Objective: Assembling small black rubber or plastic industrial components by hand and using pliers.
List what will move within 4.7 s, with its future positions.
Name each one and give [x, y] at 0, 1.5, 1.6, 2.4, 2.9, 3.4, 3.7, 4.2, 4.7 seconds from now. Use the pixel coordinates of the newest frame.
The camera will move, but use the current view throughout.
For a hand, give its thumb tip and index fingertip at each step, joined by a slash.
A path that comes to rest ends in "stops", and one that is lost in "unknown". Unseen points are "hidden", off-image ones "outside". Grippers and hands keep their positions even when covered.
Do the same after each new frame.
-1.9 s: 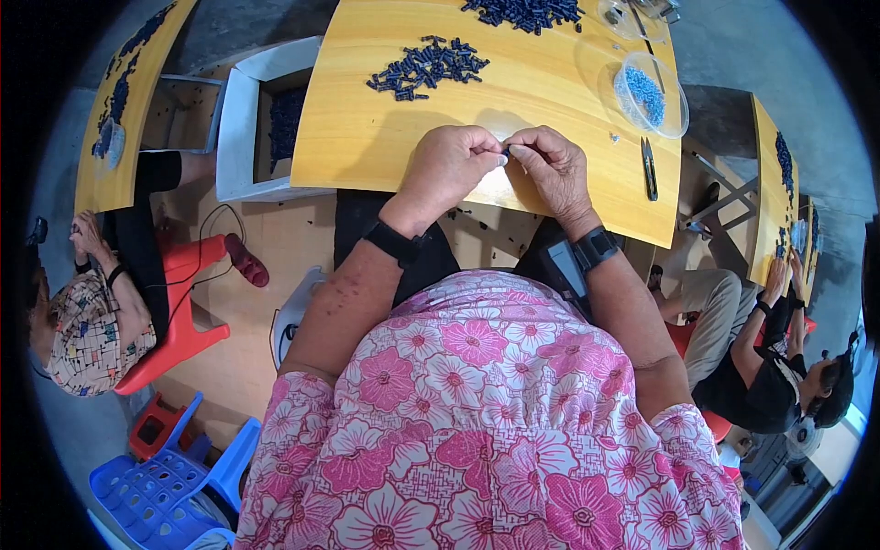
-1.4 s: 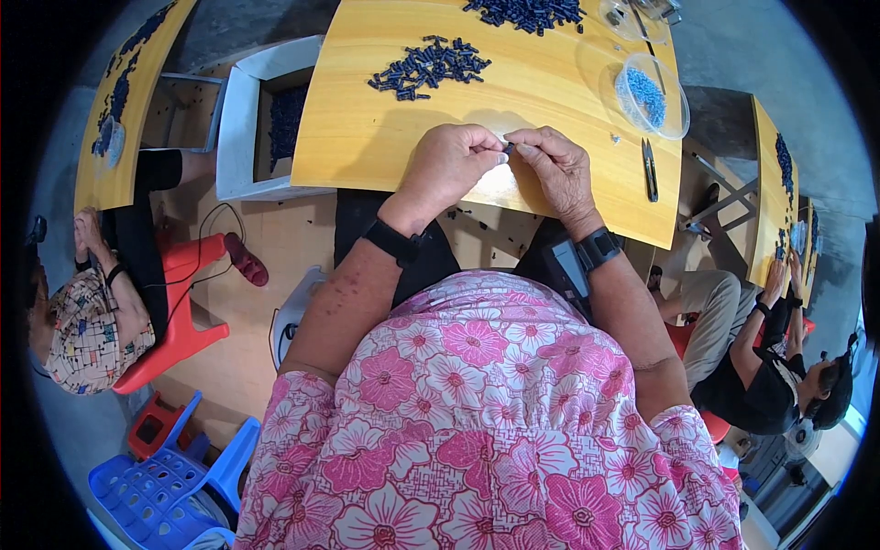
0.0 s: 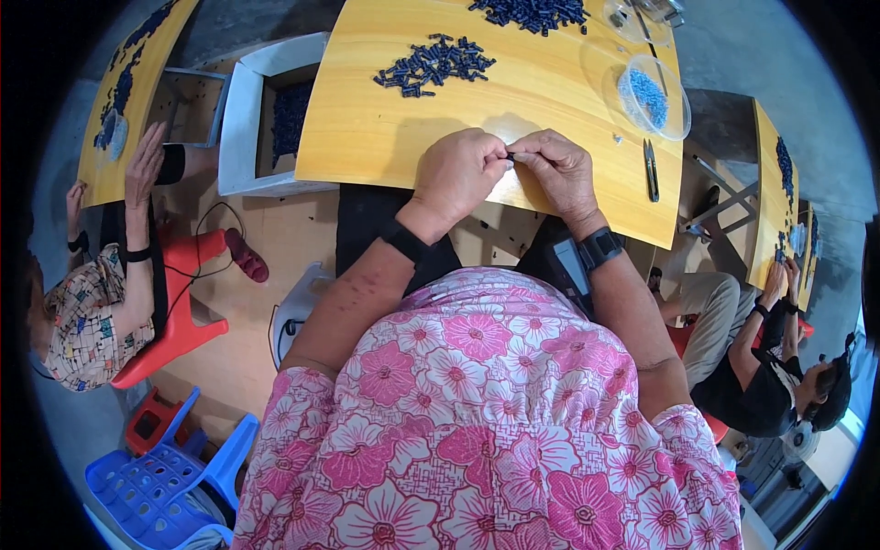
small dark blue cylindrical plastic component: [510, 157] [520, 163] [522, 163] hidden hidden hidden [527, 170] [517, 165] [520, 155]
left hand: [503, 163]/[496, 159] [513, 168]/[512, 165] [512, 168]/[511, 166] [501, 172]/[499, 166] [506, 175]/[499, 166] [498, 175]/[492, 167] [516, 173]/[513, 168] [508, 172]/[509, 161] [512, 164]/[508, 156]
right hand: [517, 159]/[511, 151] [514, 105]/[506, 96] [510, 103]/[501, 93] [471, 121]/[464, 119] [462, 118]/[457, 118] [464, 136]/[461, 129] [526, 91]/[490, 106] [510, 91]/[476, 105] [556, 85]/[515, 91]

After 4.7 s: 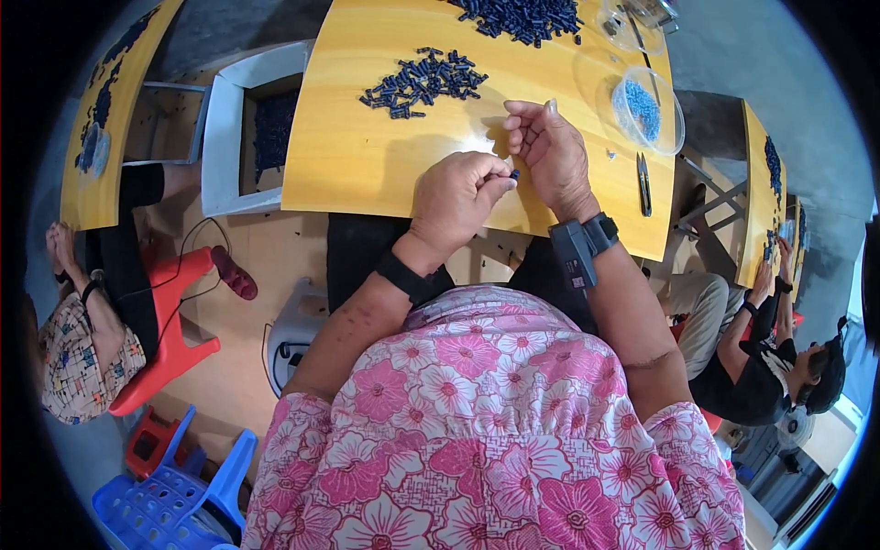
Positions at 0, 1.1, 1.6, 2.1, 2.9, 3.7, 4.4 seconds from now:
small dark blue cylindrical plastic component: [513, 175] hidden hidden hidden hidden [497, 182] [495, 166]
left hand: [505, 183]/[501, 175] [492, 196]/[496, 184] [489, 194]/[492, 186] [488, 198]/[493, 188] [493, 192]/[493, 185] [483, 182]/[500, 168] [480, 170]/[484, 162]
right hand: [550, 101]/[507, 107] [461, 133]/[450, 137] [460, 138]/[449, 143] [458, 145]/[451, 145] [463, 139]/[457, 141] [524, 169]/[522, 154] [510, 175]/[508, 164]

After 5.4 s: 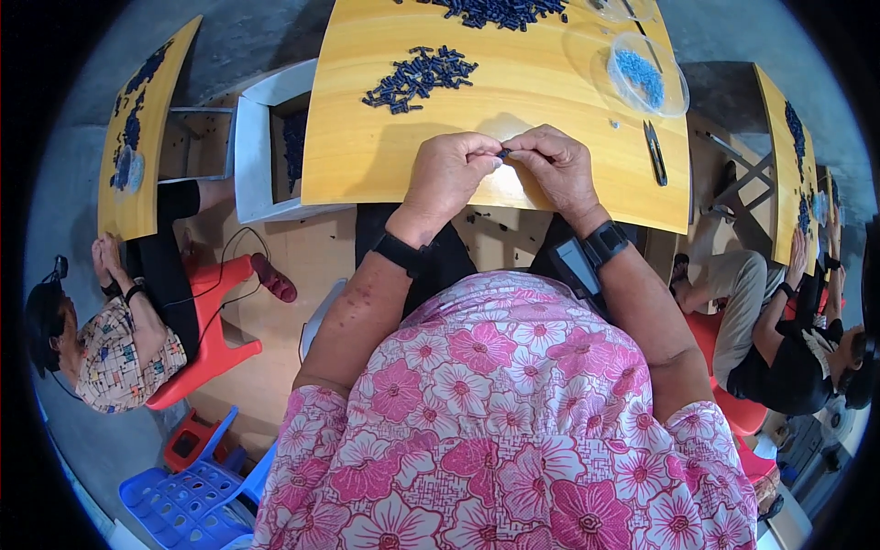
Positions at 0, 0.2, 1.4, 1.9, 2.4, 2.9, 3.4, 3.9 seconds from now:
left hand: [493, 160]/[494, 149] [494, 162]/[492, 156] [498, 171]/[504, 167] [492, 179]/[496, 174] [495, 174]/[495, 170] [493, 175]/[492, 167] [492, 180]/[498, 171] [500, 176]/[499, 170]
right hand: [512, 155]/[507, 147] [512, 158]/[505, 150] [493, 117]/[480, 107] [452, 116]/[447, 118] [450, 121]/[447, 126] [448, 126]/[446, 129] [455, 130]/[452, 135] [451, 112]/[444, 126]

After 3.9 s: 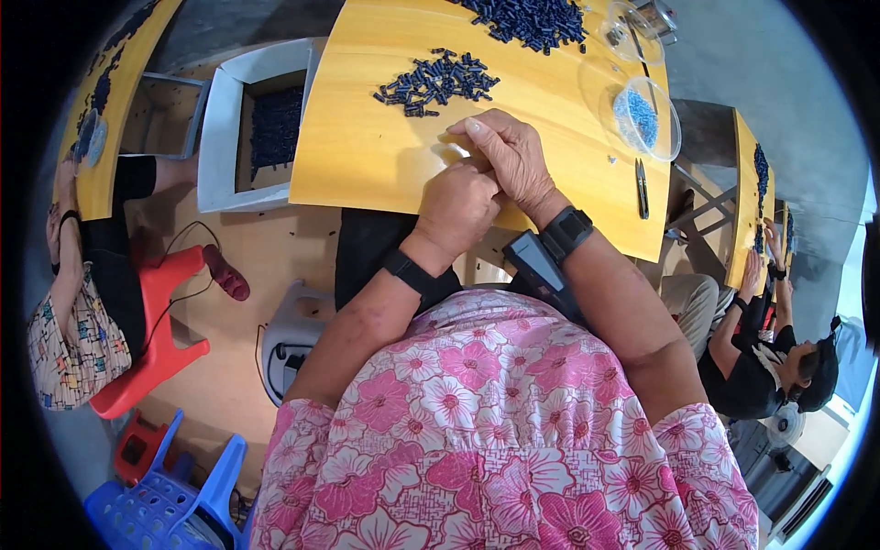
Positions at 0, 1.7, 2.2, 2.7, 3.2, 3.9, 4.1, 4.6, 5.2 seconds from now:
small dark blue cylindrical plastic component: hidden hidden [521, 190] [512, 165] [504, 171] [503, 170] [503, 175] [506, 178] hidden
left hand: [498, 193]/[498, 187] [496, 203]/[495, 196] [511, 189]/[509, 185] [496, 169]/[499, 164] [497, 176]/[498, 163] [497, 175]/[499, 168] [498, 180]/[499, 172] [507, 185]/[502, 178] [497, 192]/[502, 184]
right hand: [469, 123]/[453, 135] [467, 148]/[460, 149] [533, 116]/[494, 126] [523, 160]/[513, 151] [515, 165]/[507, 158] [514, 164]/[506, 160] [517, 163]/[509, 156] [509, 172]/[509, 168] [481, 128]/[472, 119]

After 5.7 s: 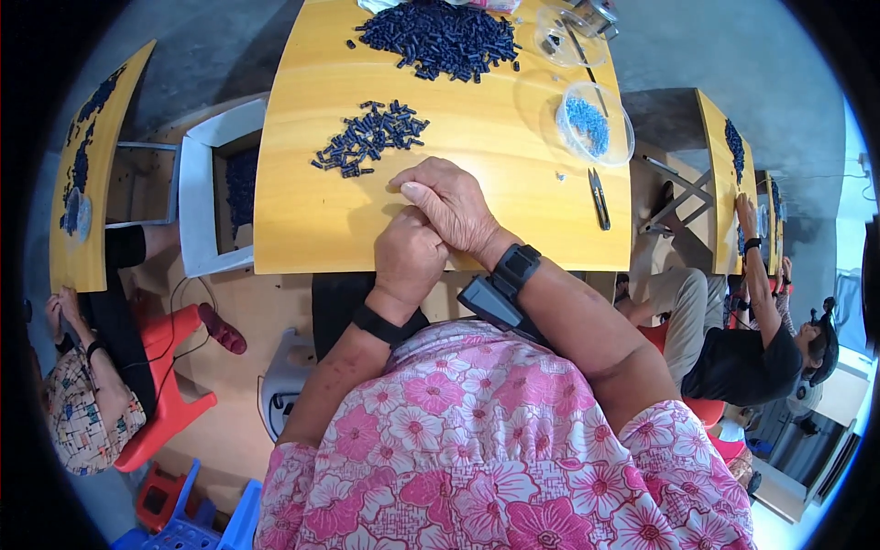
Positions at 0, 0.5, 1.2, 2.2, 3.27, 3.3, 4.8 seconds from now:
small dark blue cylindrical plastic component: hidden hidden hidden hidden [431, 197] [432, 198] [515, 279]
left hand: [443, 232]/[445, 228] [444, 235]/[445, 230] [448, 233]/[445, 224] [445, 235]/[443, 232] [425, 203]/[433, 200] [424, 205]/[433, 202] [505, 293]/[511, 289]
right hand: [402, 188]/[402, 187] [401, 195]/[398, 192] [393, 188]/[400, 186] [401, 201]/[400, 193] [450, 206]/[441, 188] [448, 209]/[439, 190] [525, 281]/[522, 272]

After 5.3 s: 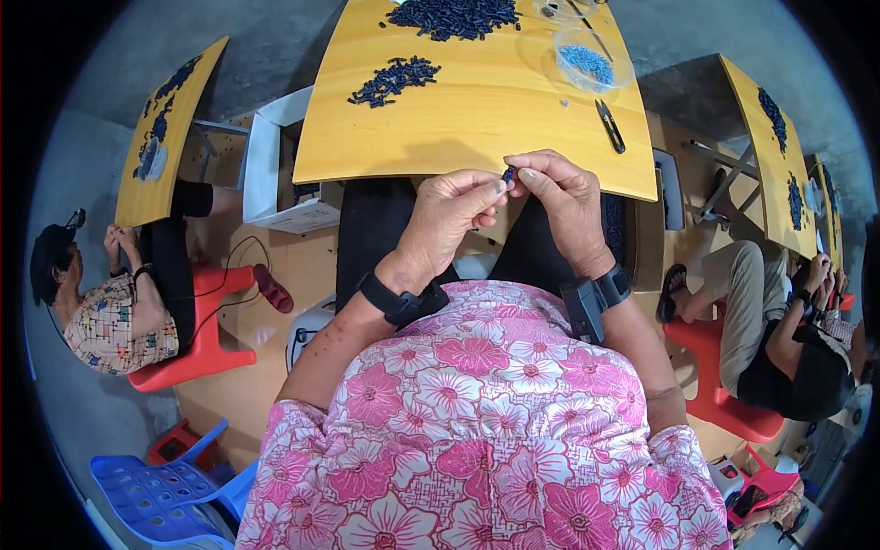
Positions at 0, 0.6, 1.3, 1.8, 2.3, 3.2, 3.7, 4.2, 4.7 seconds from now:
left hand: [497, 186]/[507, 188] [499, 190]/[510, 191] [505, 196]/[509, 187] [515, 213]/[507, 160] [521, 216]/[510, 162] [504, 190]/[509, 172] [499, 188]/[507, 191] stops
right hand: [523, 178]/[509, 162] [513, 185]/[505, 172] [505, 200]/[508, 171] [512, 203]/[508, 169] [511, 203]/[507, 172] [515, 191]/[505, 181] [515, 186]/[502, 178] [515, 182]/[503, 168] [510, 177]/[498, 171]

